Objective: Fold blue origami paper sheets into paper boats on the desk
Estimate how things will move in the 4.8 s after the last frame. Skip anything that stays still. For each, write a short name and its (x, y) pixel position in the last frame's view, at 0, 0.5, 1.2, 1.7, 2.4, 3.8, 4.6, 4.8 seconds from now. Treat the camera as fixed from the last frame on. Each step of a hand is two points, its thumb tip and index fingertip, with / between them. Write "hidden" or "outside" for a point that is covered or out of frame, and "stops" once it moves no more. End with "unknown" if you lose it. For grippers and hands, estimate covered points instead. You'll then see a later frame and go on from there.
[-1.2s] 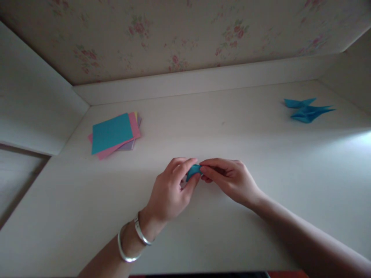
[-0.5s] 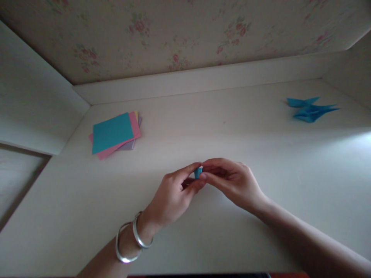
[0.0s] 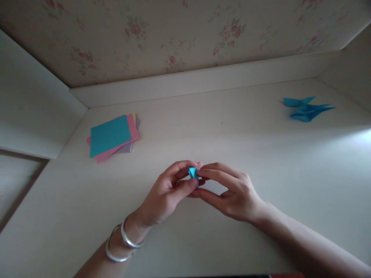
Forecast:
blue origami paper boat: (194, 174) (193, 174) (194, 176) (192, 174) (194, 176) (195, 171) (198, 167) (200, 171)
left hand: (197, 180)/(198, 166) (194, 185)/(197, 159) (196, 191)/(196, 158) (191, 184)/(195, 157) (191, 180)/(183, 154) (196, 184)/(201, 168) (186, 169)/(191, 163) (189, 173)/(193, 167)
right hand: (197, 189)/(197, 176) (203, 185)/(196, 180) (206, 185)/(196, 182) (205, 182)/(195, 176) (206, 179)/(198, 177) (202, 172)/(203, 167) (203, 178)/(202, 163) (207, 174)/(201, 164)

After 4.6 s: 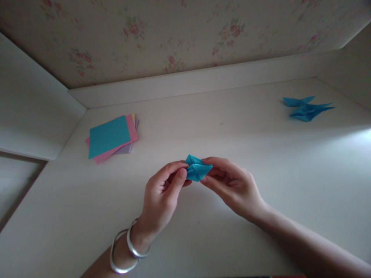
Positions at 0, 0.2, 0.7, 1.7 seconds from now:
left hand: (185, 170)/(190, 165) (188, 175)/(192, 168) (192, 181)/(198, 170) (175, 164)/(176, 162)
right hand: (202, 179)/(201, 164) (206, 176)/(200, 166) (202, 176)/(197, 172) (213, 161)/(209, 162)

